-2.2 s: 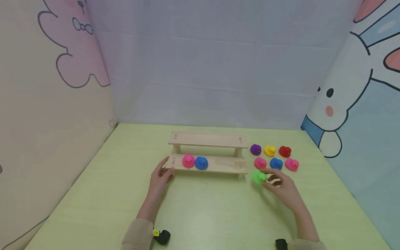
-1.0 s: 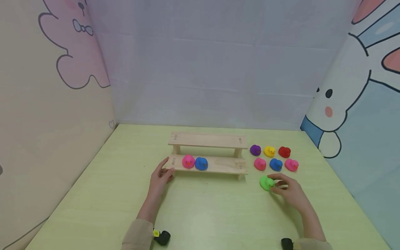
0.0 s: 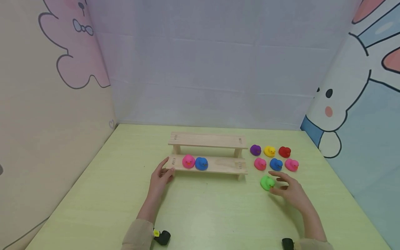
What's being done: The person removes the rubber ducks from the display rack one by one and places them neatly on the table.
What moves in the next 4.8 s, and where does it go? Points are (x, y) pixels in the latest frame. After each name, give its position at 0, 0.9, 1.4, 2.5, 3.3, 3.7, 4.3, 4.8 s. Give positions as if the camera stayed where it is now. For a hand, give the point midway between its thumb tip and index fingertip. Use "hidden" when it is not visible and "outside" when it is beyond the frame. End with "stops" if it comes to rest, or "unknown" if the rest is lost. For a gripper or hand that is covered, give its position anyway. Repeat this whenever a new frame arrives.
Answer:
right hand: (267, 180) (249, 165) (227, 159) (201, 163) stops

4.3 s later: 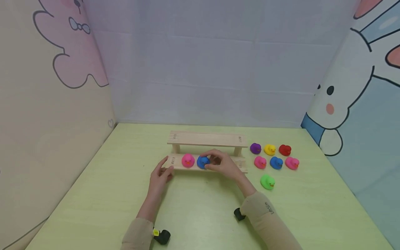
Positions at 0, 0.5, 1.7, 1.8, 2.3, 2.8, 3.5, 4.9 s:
blue rubber duck: (203, 162) (204, 162) (211, 163) (214, 162) (231, 161) (254, 165) (280, 170) (284, 182)
right hand: (202, 162) (202, 161) (208, 161) (212, 161) (231, 160) (256, 164) (282, 169) (285, 182)

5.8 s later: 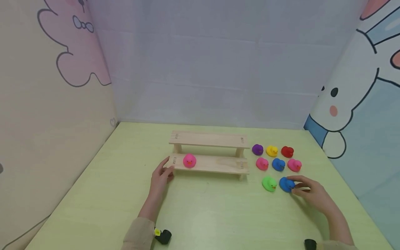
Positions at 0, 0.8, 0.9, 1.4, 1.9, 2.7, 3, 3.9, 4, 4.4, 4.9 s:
right hand: (287, 185) (288, 184) (288, 184) (287, 184) (285, 173) (237, 150) (219, 149) (188, 157) stops

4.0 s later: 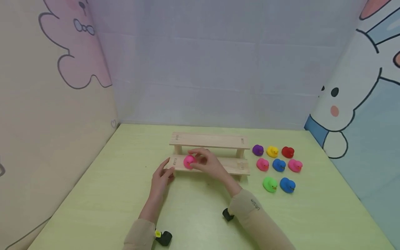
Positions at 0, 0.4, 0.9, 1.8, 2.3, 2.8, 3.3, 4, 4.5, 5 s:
pink rubber duck: (189, 162) (189, 162) (192, 162) (192, 161) (192, 161) (194, 161) (213, 157) (253, 156) (276, 159) (298, 169)
right hand: (188, 159) (187, 161) (189, 160) (190, 161) (190, 161) (192, 160) (212, 156) (255, 156) (278, 158) (301, 168)

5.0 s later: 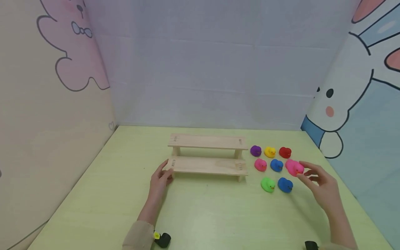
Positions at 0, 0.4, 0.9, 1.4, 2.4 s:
pink rubber duck: (296, 169) (303, 174) (304, 179) (304, 185) (304, 184)
right hand: (298, 167) (307, 173) (306, 178) (305, 183) (304, 183)

